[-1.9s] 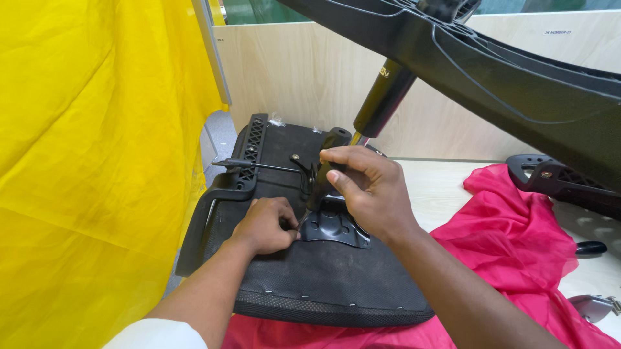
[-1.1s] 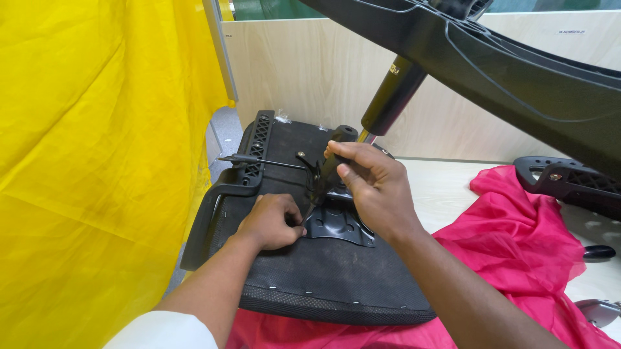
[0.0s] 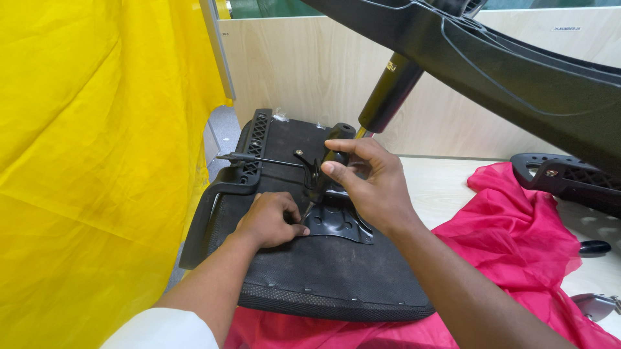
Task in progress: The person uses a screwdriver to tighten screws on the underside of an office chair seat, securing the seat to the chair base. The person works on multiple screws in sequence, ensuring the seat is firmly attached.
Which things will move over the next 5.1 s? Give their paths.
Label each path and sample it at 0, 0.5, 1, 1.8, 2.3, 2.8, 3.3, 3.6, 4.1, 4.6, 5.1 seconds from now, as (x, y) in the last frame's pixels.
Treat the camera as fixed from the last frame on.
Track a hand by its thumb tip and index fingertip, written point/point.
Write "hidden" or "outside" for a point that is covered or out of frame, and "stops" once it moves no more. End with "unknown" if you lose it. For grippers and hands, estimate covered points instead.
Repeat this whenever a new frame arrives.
black-handled screwdriver: (321, 182) (323, 182) (320, 182) (325, 185) (324, 185) (328, 186) (326, 185) (326, 186) (334, 185) stops
left hand: (305, 233)/(296, 225) (305, 234)/(298, 225) (305, 234)/(298, 225) (306, 236)/(298, 226) (307, 236)/(295, 225) (307, 240)/(297, 228) (318, 243)/(306, 216) (317, 242)/(305, 216) (311, 240)/(285, 230) (312, 239)/(292, 230) (311, 237)/(294, 226)
right hand: (327, 168)/(327, 147) (336, 164)/(325, 141) (327, 172)/(326, 142) (335, 166)/(334, 144) (331, 172)/(331, 146) (338, 170)/(336, 148) (337, 169)/(331, 148) (337, 168)/(336, 147) (346, 168)/(351, 142) (347, 173)/(358, 151) (348, 167)/(354, 146)

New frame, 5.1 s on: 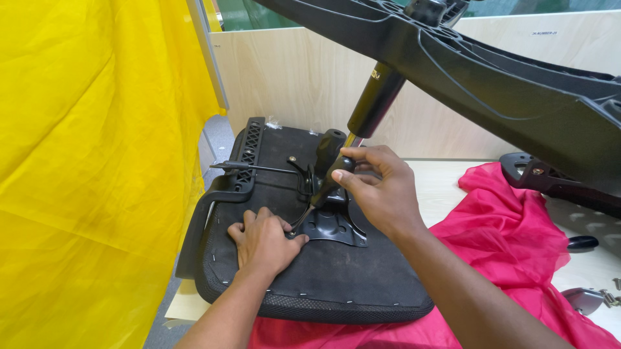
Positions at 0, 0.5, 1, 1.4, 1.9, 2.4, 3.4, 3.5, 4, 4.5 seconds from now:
black-handled screwdriver: (323, 191) (322, 193) (321, 194) (321, 194) (320, 194) (317, 194) (319, 192) (319, 192) (315, 194) (330, 208)
right hand: (337, 172)/(342, 151) (338, 174)/(337, 156) (340, 179)/(335, 155) (333, 172)/(345, 156) (329, 175)/(338, 157) (325, 176)/(335, 158) (335, 176)/(330, 155) (330, 178)/(330, 157) (326, 182)/(323, 159) (324, 183)/(325, 161)

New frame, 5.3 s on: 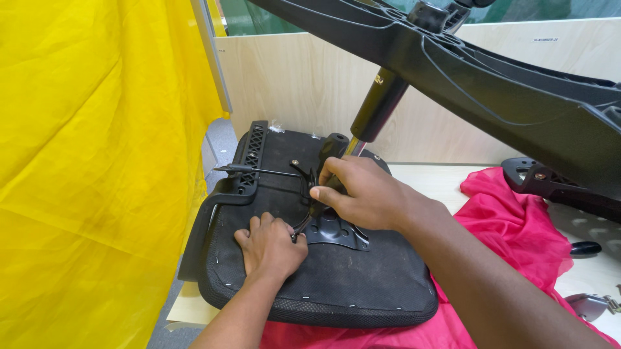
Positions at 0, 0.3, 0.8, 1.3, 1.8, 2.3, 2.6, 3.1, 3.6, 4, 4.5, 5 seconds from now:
left hand: (302, 240)/(289, 235) (301, 240)/(289, 234) (301, 240)/(288, 234) (300, 241)/(288, 237) (302, 241)/(289, 237) (300, 240)/(288, 233) (297, 239)/(286, 222) (297, 238)/(285, 221) (299, 239)/(280, 219) stops
right hand: (314, 194)/(324, 185) (328, 212)/(317, 191) (324, 205)/(320, 188) (323, 205)/(325, 186) (325, 203)/(320, 187) (322, 198)/(323, 182) (323, 201)/(324, 185) (314, 199)/(318, 180) (323, 199)/(322, 182) (326, 204)/(324, 181) (330, 207)/(315, 188) (332, 204)/(320, 188)

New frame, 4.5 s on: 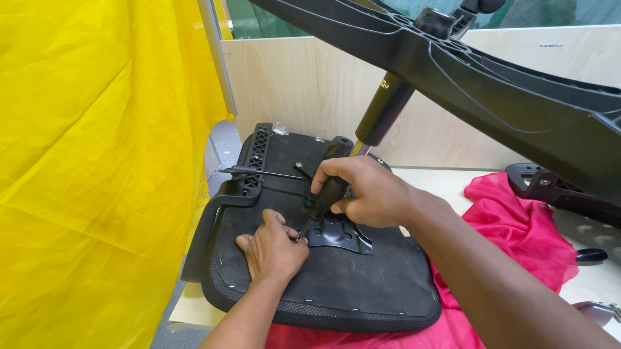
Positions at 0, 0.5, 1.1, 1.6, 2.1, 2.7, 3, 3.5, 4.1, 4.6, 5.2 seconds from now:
right hand: (334, 211)/(319, 191) (336, 208)/(324, 191) (326, 201)/(331, 187) (333, 208)/(327, 189) (331, 210)/(322, 192) (331, 205)/(330, 187) (329, 194)/(335, 179) (322, 196)/(335, 182) (332, 216)/(323, 195) (336, 214)/(324, 195) (315, 203)/(324, 180)

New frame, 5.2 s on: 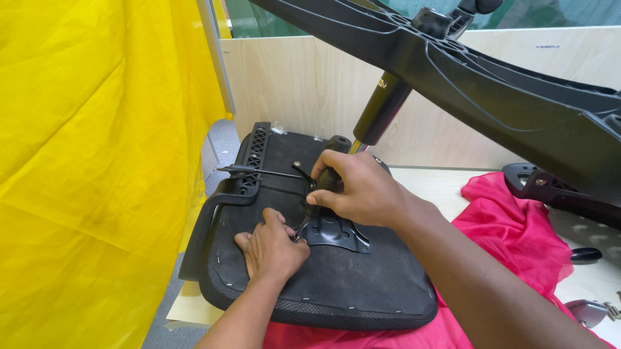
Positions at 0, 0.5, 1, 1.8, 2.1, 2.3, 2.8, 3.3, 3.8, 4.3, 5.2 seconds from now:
black-handled screwdriver: (317, 199) (318, 203) (321, 205) (319, 204) (316, 205) (316, 205) (315, 204) (312, 203) (315, 203) (312, 200) (302, 200)
left hand: (301, 245)/(281, 220) (301, 245)/(282, 221) (302, 246)/(283, 223) (303, 245)/(284, 221) (303, 245)/(284, 221) (303, 245)/(284, 221) (302, 245)/(295, 232) (304, 241)/(297, 238) (309, 244)/(296, 236) (303, 256)/(294, 237) (303, 255)/(299, 228)
right hand: (312, 201)/(321, 179) (323, 217)/(308, 198) (320, 208)/(318, 184) (317, 206)/(319, 191) (313, 210)/(316, 192) (313, 209)/(316, 192) (311, 210)/(314, 194) (302, 210)/(307, 182) (307, 210)/(315, 186) (303, 204)/(310, 181) (296, 208)/(280, 164)

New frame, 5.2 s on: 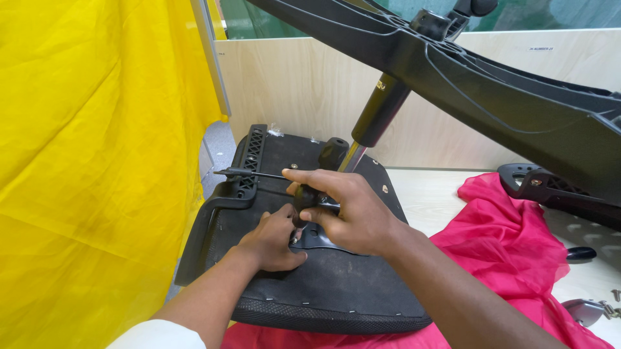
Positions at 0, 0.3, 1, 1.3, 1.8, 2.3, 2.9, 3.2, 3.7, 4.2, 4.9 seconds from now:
black-handled screwdriver: (304, 206) (308, 204) (314, 206) (312, 207) (317, 207) (314, 208) (314, 211) (318, 213) (315, 215) (305, 217) (305, 221)
left hand: (303, 259)/(298, 232) (304, 263)/(297, 243) (308, 268)/(297, 243) (309, 267)/(300, 239) (310, 265)/(295, 245) (305, 266)/(292, 247) (294, 286)/(308, 234) (309, 272)/(304, 239) (304, 252)/(299, 241) (303, 266)/(292, 241) (304, 268)/(304, 228)
right hand: (298, 214)/(282, 168) (308, 208)/(294, 166) (315, 208)/(308, 168) (315, 209)/(305, 173) (323, 204)/(308, 173) (316, 213)/(308, 173) (323, 220)/(307, 184) (321, 220)/(319, 184) (316, 224)/(315, 188) (303, 237)/(296, 199) (304, 240)/(295, 204)

